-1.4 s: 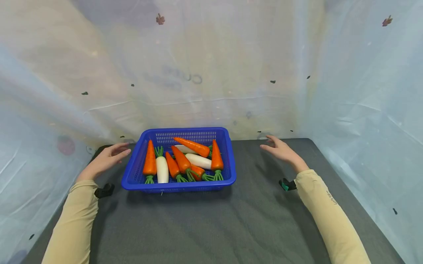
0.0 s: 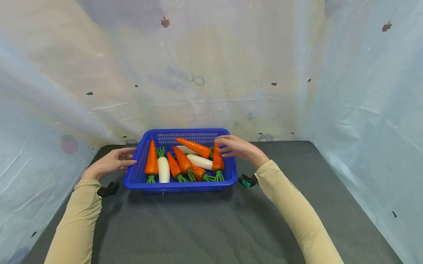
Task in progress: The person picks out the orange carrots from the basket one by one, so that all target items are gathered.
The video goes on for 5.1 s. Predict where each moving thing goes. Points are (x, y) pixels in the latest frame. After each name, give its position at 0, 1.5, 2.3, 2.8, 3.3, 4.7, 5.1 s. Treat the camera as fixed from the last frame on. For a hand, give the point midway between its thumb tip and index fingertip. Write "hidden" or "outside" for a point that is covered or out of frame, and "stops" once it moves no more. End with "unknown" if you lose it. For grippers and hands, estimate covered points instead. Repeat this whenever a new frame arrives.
orange toy carrot: (218, 161) (215, 160) (211, 160) (209, 156) (216, 140) (255, 161) (249, 162)
right hand: (212, 140) (207, 152) (205, 156) (203, 152) (213, 134) (255, 158) (249, 160)

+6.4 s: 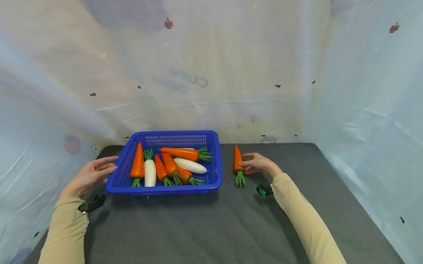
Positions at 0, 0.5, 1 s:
right hand: (238, 160) (245, 151) (229, 129)

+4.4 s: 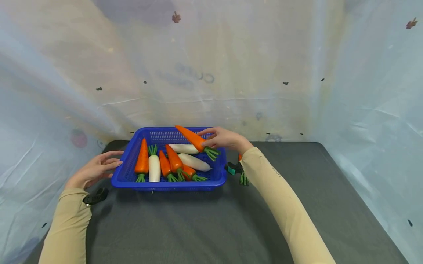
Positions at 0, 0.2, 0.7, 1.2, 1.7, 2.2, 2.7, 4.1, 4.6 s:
orange toy carrot: (194, 138) (204, 136) (242, 142) (259, 159) (254, 159) stops
right hand: (196, 140) (207, 137) (245, 145) (261, 161) (255, 161) (255, 161) (259, 151) (178, 151) (171, 155)

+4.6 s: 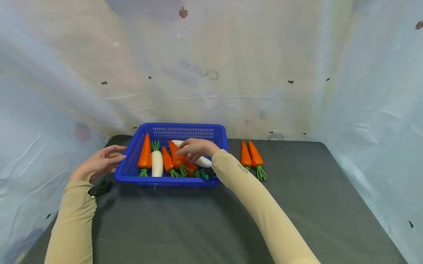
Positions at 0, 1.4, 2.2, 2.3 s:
orange toy carrot: (177, 156) (173, 158) (172, 164) (172, 163)
right hand: (174, 152) (174, 160) (176, 167) (175, 167)

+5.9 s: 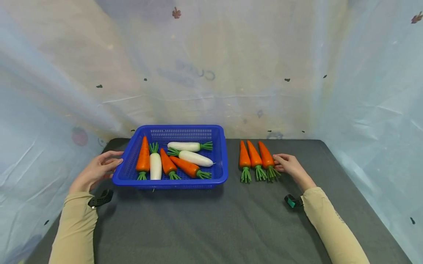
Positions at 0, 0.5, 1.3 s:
right hand: (272, 156) (268, 136) (205, 133)

